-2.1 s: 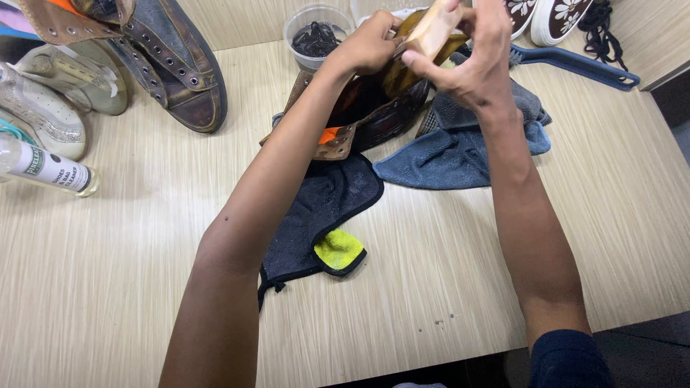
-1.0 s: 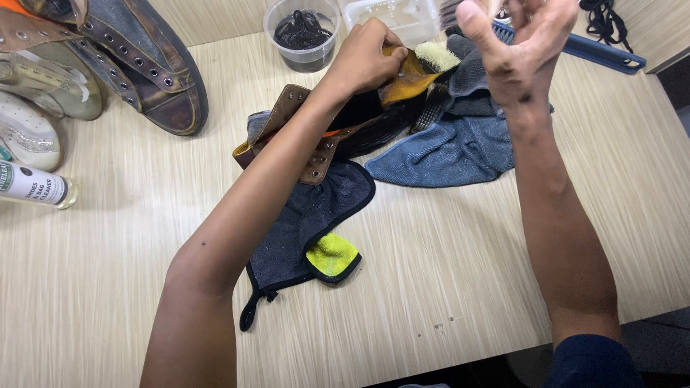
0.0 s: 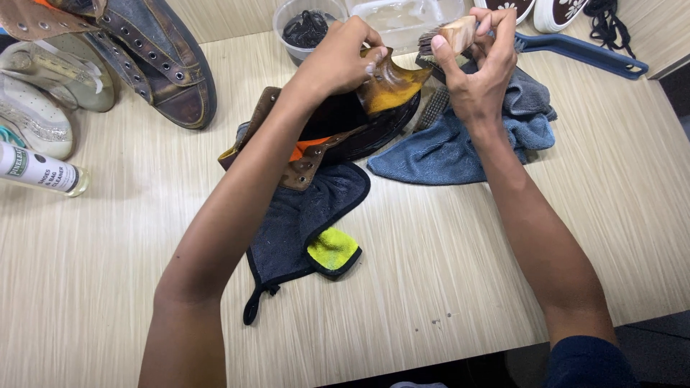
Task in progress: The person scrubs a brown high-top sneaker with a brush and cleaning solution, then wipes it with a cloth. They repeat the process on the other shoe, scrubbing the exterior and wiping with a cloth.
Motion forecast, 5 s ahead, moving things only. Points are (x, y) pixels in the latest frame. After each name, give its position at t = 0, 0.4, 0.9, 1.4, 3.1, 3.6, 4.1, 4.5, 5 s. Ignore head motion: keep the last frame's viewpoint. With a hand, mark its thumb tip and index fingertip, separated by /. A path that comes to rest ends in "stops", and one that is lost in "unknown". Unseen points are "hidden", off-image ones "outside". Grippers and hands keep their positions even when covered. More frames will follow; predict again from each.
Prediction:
brown high-top sneaker: (334, 124) (318, 131) (318, 133) (319, 131) (315, 122) stops
wooden shoe brush: (451, 40) (398, 57) (404, 73) (387, 61) (404, 9) (385, 39) (367, 67) (353, 89) (371, 74)
left hand: (385, 50)/(382, 54) (346, 69)/(351, 53) (366, 107)/(362, 66) (372, 127)/(365, 74) (361, 128)/(345, 77) (359, 129)/(346, 77) (363, 132)/(337, 71) (359, 141)/(340, 84) (363, 130)/(338, 85)
right hand: (437, 38)/(479, 33) (385, 86)/(432, 44) (380, 89)/(416, 53) (364, 85)/(400, 49) (374, 25)/outside unknown

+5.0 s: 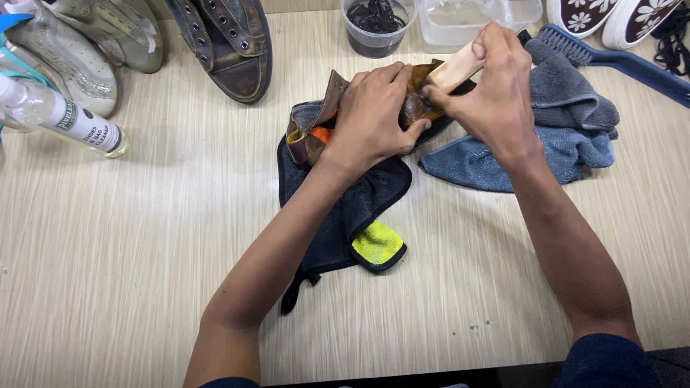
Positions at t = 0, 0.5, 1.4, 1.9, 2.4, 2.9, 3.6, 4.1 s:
wooden shoe brush: (455, 69) (452, 61) (447, 80) (463, 73) (480, 65) (458, 58) (431, 71) (459, 76)
left hand: (425, 126)/(408, 77) (427, 127)/(410, 80) (416, 130)/(402, 56) (424, 126)/(411, 71) (426, 130)/(411, 67) (427, 130)/(414, 79) (431, 130)/(412, 77) (426, 128)/(410, 72)
right hand: (420, 98)/(477, 64) (418, 79)/(468, 40) (417, 113)/(474, 73) (430, 112)/(471, 72) (445, 99)/(500, 67) (425, 86)/(481, 57) (408, 90)/(455, 60) (432, 110)/(483, 69)

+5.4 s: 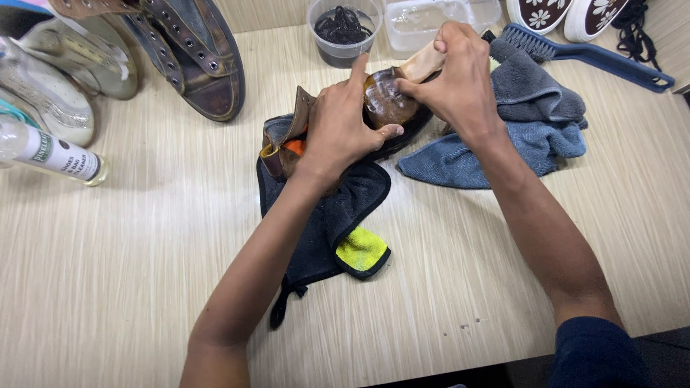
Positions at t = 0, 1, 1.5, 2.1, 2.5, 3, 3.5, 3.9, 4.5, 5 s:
brown high-top sneaker: (347, 125) (351, 125) (352, 127) (341, 125) (342, 134) (346, 125) (360, 124) (365, 124) (360, 131) (365, 130)
wooden shoe brush: (422, 63) (427, 62) (410, 85) (408, 60) (324, 64) (356, 65) (353, 59) (362, 51) (326, 107) (346, 128)
left hand: (402, 133)/(367, 58) (408, 124)/(385, 76) (409, 125)/(385, 74) (293, 69)/(295, 93) (298, 59)/(284, 89) (300, 54)/(279, 85) (314, 42)/(301, 78) (312, 51)/(309, 81) (310, 51)/(306, 86) (308, 46)/(304, 80)
right hand: (393, 89)/(440, 60) (397, 78)/(453, 53) (398, 100)/(452, 70) (376, 81)/(432, 37) (313, 69)/(365, 54) (329, 79)/(375, 47) (343, 57)/(397, 45) (329, 78)/(386, 46) (349, 144)/(376, 76) (375, 150)/(389, 85)

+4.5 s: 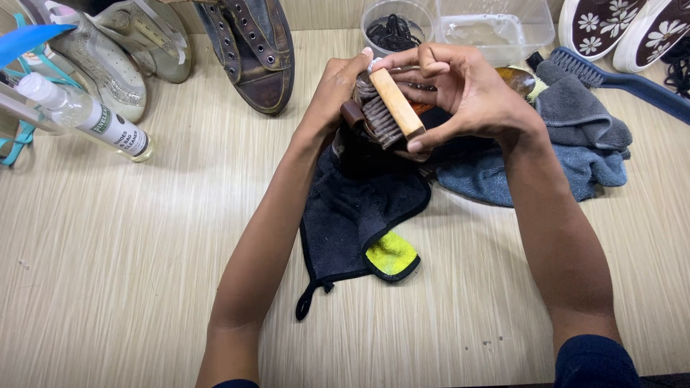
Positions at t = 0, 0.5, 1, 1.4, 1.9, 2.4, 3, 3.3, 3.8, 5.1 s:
brown high-top sneaker: (408, 135) (412, 135) (412, 136) (417, 126) (410, 126) (414, 125) (414, 124) (412, 124) (425, 122) (432, 114)
wooden shoe brush: (390, 107) (410, 129) (408, 121) (384, 111) (400, 126) (419, 136) (421, 135) (428, 126) (496, 11) (488, 27)
left hand: (371, 51)/(362, 85) (370, 46)/(361, 79) (370, 40)/(390, 76) (364, 34)/(354, 77) (371, 38)/(348, 78) (383, 47)/(358, 83) (367, 105)/(408, 62) (362, 108)/(410, 67) (358, 87)/(388, 56) (385, 158)/(388, 70)
right hand: (407, 145)/(446, 82) (436, 153)/(460, 92) (437, 151)/(455, 97) (400, 157)/(424, 102) (384, 148)/(412, 123) (402, 159)/(431, 132) (401, 163)/(437, 135) (410, 156)/(442, 125) (491, 5)/outside (468, 23)/(516, 17)

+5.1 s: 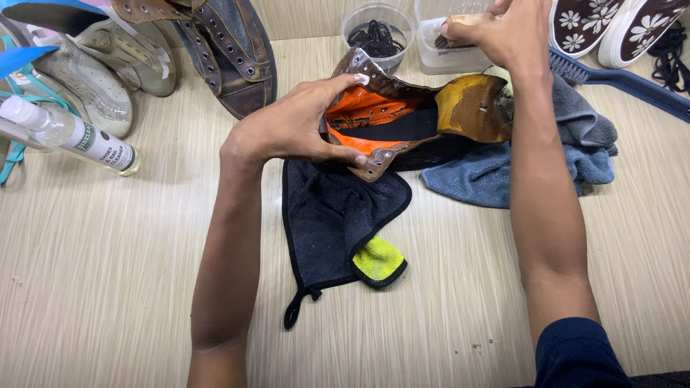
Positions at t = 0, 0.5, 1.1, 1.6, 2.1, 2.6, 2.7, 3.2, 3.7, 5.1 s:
brown high-top sneaker: (408, 121) (400, 123) (393, 133) (397, 129) (393, 126) (390, 126) (391, 127) (391, 126) (390, 123) (398, 122)
wooden shoe brush: (466, 29) (400, 51) (353, 65) (347, 100) (360, 125) (398, 134) (384, 142) (407, 130) (380, 148) (351, 95)
left hand: (362, 166)/(362, 79) (341, 138)/(346, 76) (345, 142)/(352, 62) (341, 144)/(351, 53) (339, 150)/(357, 60) (344, 162)/(367, 90) (343, 163)/(367, 95) (348, 176)/(368, 83) (351, 171)/(368, 96) (351, 166)/(361, 107)
right hand: (446, 26)/(493, 18) (409, 96)/(448, 25) (350, 124)/(395, 72) (375, 146)/(406, 81) (355, 131)/(400, 113) (380, 161)/(413, 114) (374, 157)/(410, 119) (387, 161)/(421, 113) (377, 165)/(415, 117) (374, 149)/(420, 99)

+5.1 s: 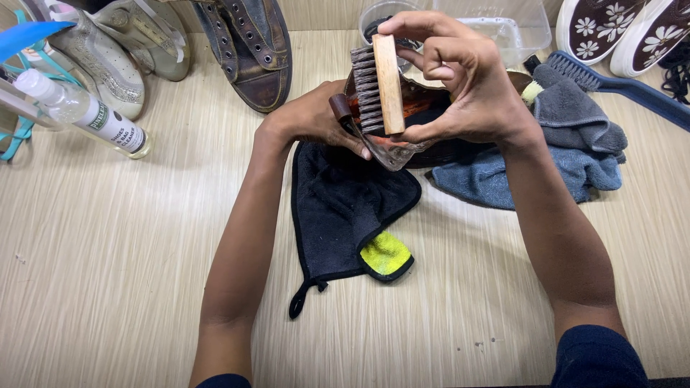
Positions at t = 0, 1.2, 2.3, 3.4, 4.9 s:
brown high-top sneaker: (415, 119) (421, 121) (429, 117) (414, 124) (416, 125)
wooden shoe brush: (378, 86) (392, 70) (436, 72) (436, 81) (464, 87)
left hand: (366, 160)/(378, 102) (378, 153)/(391, 70) (392, 165)/(393, 51) (384, 91)/(362, 79) (391, 100)/(360, 100)
right hand: (397, 142)/(448, 93) (397, 68)/(444, 71) (410, 79)/(470, 45) (433, 84)/(485, 56) (454, 118)/(494, 60)

